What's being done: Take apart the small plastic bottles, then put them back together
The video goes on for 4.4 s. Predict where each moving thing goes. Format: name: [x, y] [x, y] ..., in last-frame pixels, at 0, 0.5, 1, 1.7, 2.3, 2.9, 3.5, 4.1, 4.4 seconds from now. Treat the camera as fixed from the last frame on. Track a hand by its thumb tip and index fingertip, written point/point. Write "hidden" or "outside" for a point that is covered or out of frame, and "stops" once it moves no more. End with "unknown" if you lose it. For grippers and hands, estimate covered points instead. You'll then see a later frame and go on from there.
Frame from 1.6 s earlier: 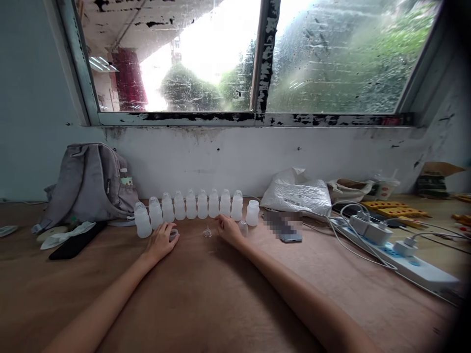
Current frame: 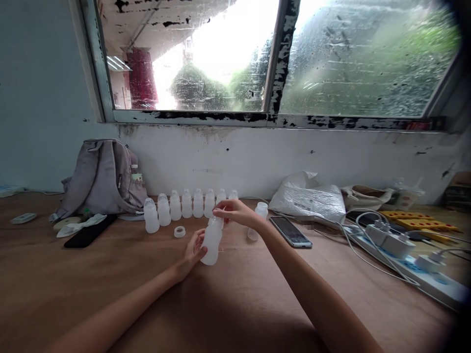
frosted plastic bottle body: [211, 247] [207, 255] [207, 252] [211, 262] [213, 263] [212, 259] [205, 254] [202, 254] [199, 252]
clear dome cap: [218, 216] [217, 223] [222, 221] [242, 215] [241, 228] [243, 235] stops
white screw ring: [216, 224] [215, 232] [220, 229] [224, 240] [226, 240] [220, 234] [210, 229] stops
left hand: [207, 245]/[209, 232] [210, 246]/[214, 250] [206, 237]/[221, 249] [212, 250]/[225, 259] [213, 250]/[225, 259] [214, 249]/[221, 253] [205, 242]/[213, 248] [200, 240]/[216, 247] [197, 237]/[213, 247]
right hand: [215, 212]/[214, 214] [206, 220]/[221, 227] [215, 215]/[227, 222] [233, 216]/[237, 216] [235, 233]/[237, 227] [229, 216]/[233, 219] [204, 226]/[215, 228] [202, 223]/[215, 230] [202, 220]/[214, 229]

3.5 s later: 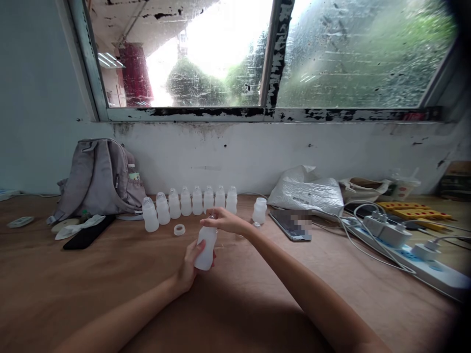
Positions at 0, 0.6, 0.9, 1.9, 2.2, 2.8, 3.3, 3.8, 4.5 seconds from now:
frosted plastic bottle body: [205, 251] [203, 251] [199, 249] [191, 244] [192, 245] [196, 245] [198, 246] [198, 236] [203, 236]
white screw ring: [210, 227] [210, 228] [209, 227] [204, 223] [206, 224] [207, 222] [209, 222] [218, 227] [221, 247]
clear silicone nipple: hidden hidden hidden [208, 216] [210, 218] [211, 215] [213, 215] [219, 220] [221, 241]
left hand: [204, 240]/[213, 245] [200, 237]/[216, 244] [197, 235]/[213, 244] [189, 229]/[206, 243] [191, 229]/[208, 244] [194, 231]/[210, 239] [197, 233]/[212, 239] [197, 233]/[205, 235] [205, 240]/[205, 231]
right hand: [203, 224]/[214, 225] [201, 220]/[214, 227] [201, 218]/[213, 226] [211, 210]/[214, 216] [212, 214]/[213, 216] [214, 211]/[211, 210] [213, 210]/[215, 214] [219, 219]/[219, 219] [211, 215]/[211, 217]

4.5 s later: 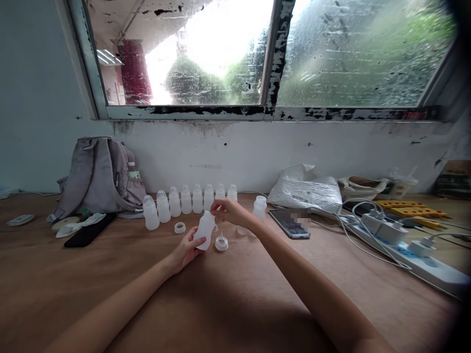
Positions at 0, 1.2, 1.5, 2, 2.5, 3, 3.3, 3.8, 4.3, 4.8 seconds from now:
frosted plastic bottle body: [204, 233] [246, 206] stops
white screw ring: [222, 244] [222, 244] [222, 244] [222, 244] [221, 245] [201, 240] [201, 241] [197, 230] [192, 226] [191, 227]
clear silicone nipple: [222, 237] [222, 237] [222, 237] [222, 237] [221, 238] [204, 235] [204, 236] [225, 223] stops
left hand: [206, 237]/[206, 229] [203, 235]/[205, 227] [203, 235]/[205, 228] [203, 235]/[205, 228] [203, 237]/[204, 228] [209, 243]/[208, 233] [209, 246]/[208, 233] [198, 234]/[198, 225] [195, 234]/[196, 224] [194, 235]/[195, 227]
right hand: [212, 213]/[212, 214] [248, 197]/[247, 198] [248, 198]/[247, 198] [248, 196]/[245, 193] [221, 247]/[220, 240] [208, 238]/[208, 236] [211, 236]/[207, 235] [229, 224]/[222, 222] [224, 227]/[222, 224] [224, 225]/[222, 220]

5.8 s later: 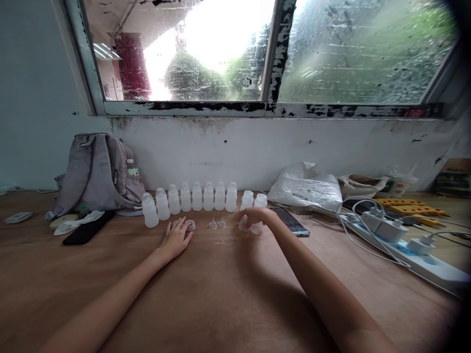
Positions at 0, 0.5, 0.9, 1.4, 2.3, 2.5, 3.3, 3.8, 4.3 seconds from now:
clear silicone nipple: [213, 224] [213, 224] [213, 224] [213, 224] [213, 224] [213, 224] [213, 224] [213, 224] [211, 237]
frosted plastic bottle body: [231, 200] [231, 200] [231, 200] [230, 202] [210, 235] [209, 241] [217, 258] [220, 258] [218, 268]
clear dome cap: [233, 186] [233, 186] [233, 186] [233, 187] [220, 207] [218, 212] [229, 216] [236, 219] [238, 217]
white screw ring: [232, 190] [232, 190] [232, 190] [232, 191] [217, 215] [216, 220] [231, 234] [232, 235] [221, 247]
clear silicone nipple: hidden hidden hidden hidden hidden hidden [235, 227] [237, 228] [223, 239]
left hand: [191, 233]/[191, 225] [191, 233]/[191, 225] [191, 232]/[194, 223] [190, 232]/[193, 221] [218, 243]/[215, 232] [214, 244]/[216, 244] [214, 255]/[231, 258] [216, 255]/[233, 257] [216, 293]/[232, 263]
right hand: [245, 226]/[242, 221] [248, 225]/[242, 217] [243, 201]/[239, 200] [232, 192]/[232, 183] [214, 200]/[220, 208] [211, 207]/[223, 213] unknown

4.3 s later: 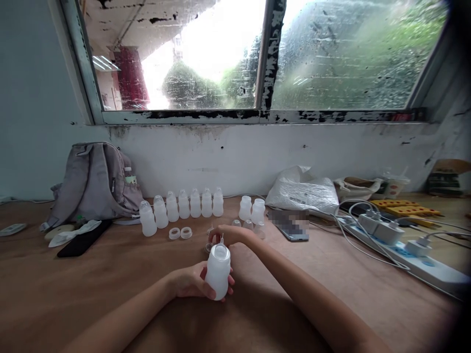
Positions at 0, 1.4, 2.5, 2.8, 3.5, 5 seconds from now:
clear silicone nipple: [210, 245] [218, 231] [218, 230] [216, 231] [215, 232] hidden
frosted plastic bottle body: [217, 277] [219, 277] [189, 235] [189, 236] [189, 236] [197, 248]
white screw ring: [219, 255] [227, 251] [183, 218] [183, 218] [184, 218] [203, 228]
clear silicone nipple: [221, 247] [229, 242] [181, 212] [181, 212] [183, 213] hidden
left hand: [215, 304]/[231, 271] [218, 296]/[233, 273] [193, 234]/[196, 231] [193, 234]/[196, 231] [194, 233]/[198, 232] [196, 242]/[206, 248]
right hand: [221, 247]/[212, 245] [223, 230]/[219, 228] [218, 226]/[215, 225] [215, 226]/[213, 226] [215, 226]/[213, 227] [197, 218]/[197, 222]

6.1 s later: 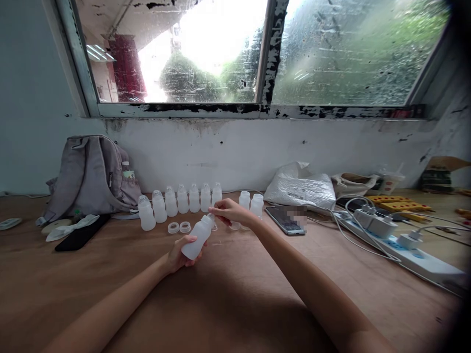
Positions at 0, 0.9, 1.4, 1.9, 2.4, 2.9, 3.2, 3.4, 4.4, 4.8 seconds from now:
frosted plastic bottle body: [195, 242] [196, 242] [200, 235] [196, 230] [204, 224] [232, 201] stops
white screw ring: [207, 222] [210, 222] [215, 213] [218, 241] [218, 241] [219, 240] [218, 241] [218, 242] [220, 243] [226, 244]
clear silicone nipple: [210, 215] [215, 215] [218, 207] [218, 235] [218, 235] [217, 235] [217, 236] [217, 237] [216, 239] [213, 236]
left hand: [196, 236]/[206, 244] [195, 233]/[207, 245] [195, 228]/[211, 233] [200, 233]/[200, 229] [203, 232]/[200, 222] [222, 240]/[219, 233] [221, 239]/[219, 235] [221, 239]/[220, 236] [218, 239]/[219, 242] [215, 232]/[216, 232]
right hand: [210, 211]/[220, 217] [216, 208]/[219, 212] [220, 205]/[219, 204] [215, 220]/[213, 219] [213, 207]/[212, 208] [231, 192]/[231, 189] [231, 192]/[232, 189] [225, 202]/[225, 204] [216, 248]/[215, 241] [226, 251]/[223, 240]

